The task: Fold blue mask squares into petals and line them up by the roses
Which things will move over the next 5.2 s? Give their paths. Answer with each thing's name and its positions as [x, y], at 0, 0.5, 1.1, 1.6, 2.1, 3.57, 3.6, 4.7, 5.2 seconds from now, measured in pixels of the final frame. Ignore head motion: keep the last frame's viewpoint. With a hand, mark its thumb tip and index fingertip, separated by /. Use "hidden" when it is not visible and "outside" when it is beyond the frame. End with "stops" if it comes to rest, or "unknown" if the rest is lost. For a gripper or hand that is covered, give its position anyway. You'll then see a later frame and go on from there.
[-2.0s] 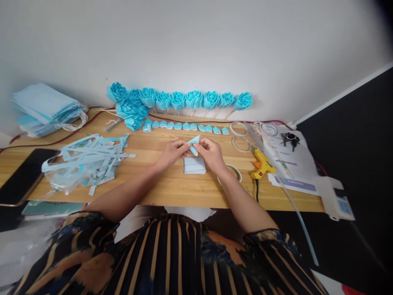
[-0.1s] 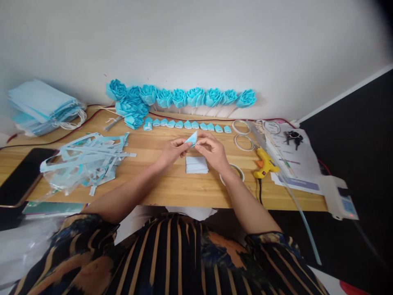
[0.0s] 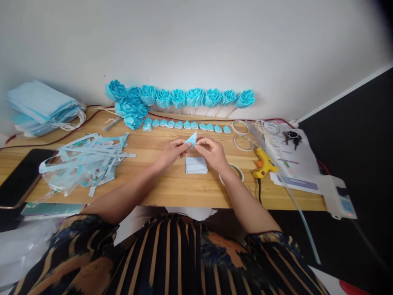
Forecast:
blue mask square petal: [192, 138] [193, 139] [195, 141] [193, 145] [194, 149] [194, 147] [194, 147] stops
left hand: [193, 144]/[188, 150] [194, 145]/[188, 151] [195, 146]/[190, 151] [195, 149]/[190, 154] [197, 152]/[190, 156] [196, 151]/[190, 154] stops

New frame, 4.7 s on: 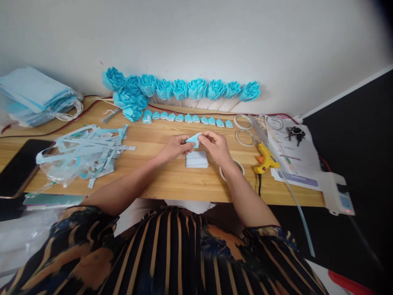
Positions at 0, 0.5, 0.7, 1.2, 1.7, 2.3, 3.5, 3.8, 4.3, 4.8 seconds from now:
right hand: [199, 137]/[197, 137] [198, 139]/[193, 139] [200, 139]/[192, 139] [196, 140]/[197, 138] [198, 139]/[192, 139] [199, 139]/[188, 136] [198, 139]/[197, 142] stops

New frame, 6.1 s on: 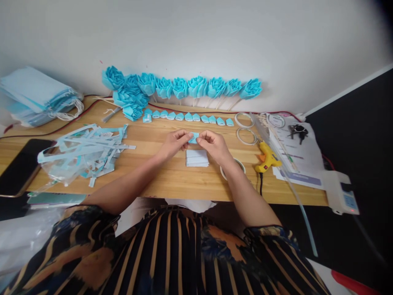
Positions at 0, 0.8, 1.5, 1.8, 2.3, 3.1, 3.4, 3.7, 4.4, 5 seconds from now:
left hand: [194, 134]/[190, 141] [192, 137]/[187, 140] [192, 137]/[188, 139] [192, 137]/[188, 140] [198, 143]/[192, 146] [198, 142]/[191, 146] [198, 142]/[192, 146] [198, 142]/[193, 145] [192, 136]/[190, 143] [201, 147]/[197, 148]
right hand: [197, 139]/[200, 142] [235, 120]/[228, 122] [217, 149]/[214, 148] [219, 148]/[216, 149] [222, 141]/[220, 141] [203, 143]/[195, 141] [202, 143]/[194, 140] [202, 144]/[194, 141] [206, 144]/[194, 138] [202, 143]/[202, 128]

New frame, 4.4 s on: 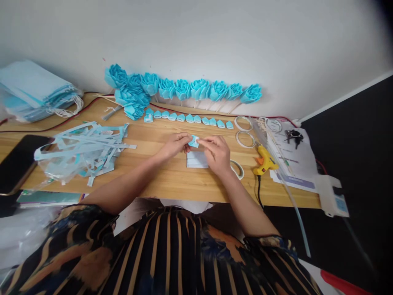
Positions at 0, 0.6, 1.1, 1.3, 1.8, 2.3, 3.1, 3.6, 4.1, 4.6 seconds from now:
blue mask square petal: [194, 142] [199, 143] [199, 141] [199, 142] [199, 141] [202, 142] [192, 125] [189, 130] [192, 133] [194, 134]
left hand: [194, 137]/[191, 144] [203, 148]/[198, 149] [199, 145]/[194, 147] [200, 147]/[195, 147] [199, 145]/[194, 147] [202, 148]/[195, 149] [192, 133]/[186, 138] [192, 134]/[188, 136] [193, 133]/[191, 137] [195, 134]/[190, 140]
right hand: [207, 146]/[196, 139] [203, 145]/[203, 130] [205, 143]/[202, 131] [202, 144]/[201, 132] [207, 141]/[204, 133] [205, 142]/[205, 131] [199, 126]/[195, 119] [197, 132]/[194, 124] [196, 132]/[195, 124] [219, 148]/[215, 146]

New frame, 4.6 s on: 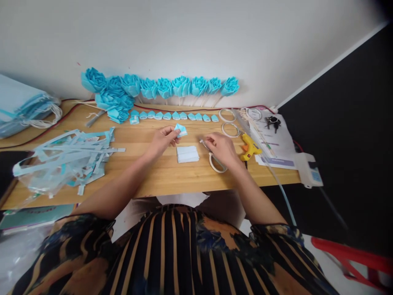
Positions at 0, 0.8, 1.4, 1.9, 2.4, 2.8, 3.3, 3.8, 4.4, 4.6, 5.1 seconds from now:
blue mask square petal: [181, 130] [183, 132] [185, 135] [185, 136] [186, 137] [185, 136] [184, 136] [186, 136] [187, 137] stops
left hand: [181, 130]/[178, 137] [184, 134]/[180, 139] [185, 136]/[182, 143] [185, 137]/[182, 144] [185, 137]/[182, 144] [185, 137]/[182, 143] [184, 136]/[183, 140] [184, 135]/[183, 141] [189, 140]/[185, 142] stops
right hand: [207, 141]/[203, 139] [205, 141]/[202, 142] [208, 131]/[204, 132] [194, 136]/[189, 136] [194, 136]/[189, 135] [193, 136]/[188, 136] [191, 138]/[184, 136] [196, 132]/[191, 122] [189, 139]/[186, 125] [191, 136]/[186, 127] [193, 133]/[190, 125]

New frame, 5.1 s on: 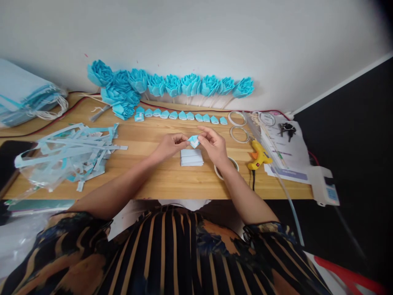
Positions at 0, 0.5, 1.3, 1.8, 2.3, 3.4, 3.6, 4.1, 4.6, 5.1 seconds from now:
blue mask square petal: [194, 141] [195, 143] [191, 141] [187, 129] [152, 122] stops
left hand: [191, 143]/[189, 144] [192, 145]/[189, 148] [191, 142]/[188, 144] [181, 129]/[179, 133] unknown
right hand: [199, 136]/[197, 127] [201, 134]/[198, 127] [196, 139]/[194, 127] [201, 134]/[199, 126] [203, 133]/[200, 127] [202, 135]/[196, 131] [202, 135]/[196, 131] [201, 136]/[195, 132] [168, 120]/[160, 114] [140, 116]/[136, 115]

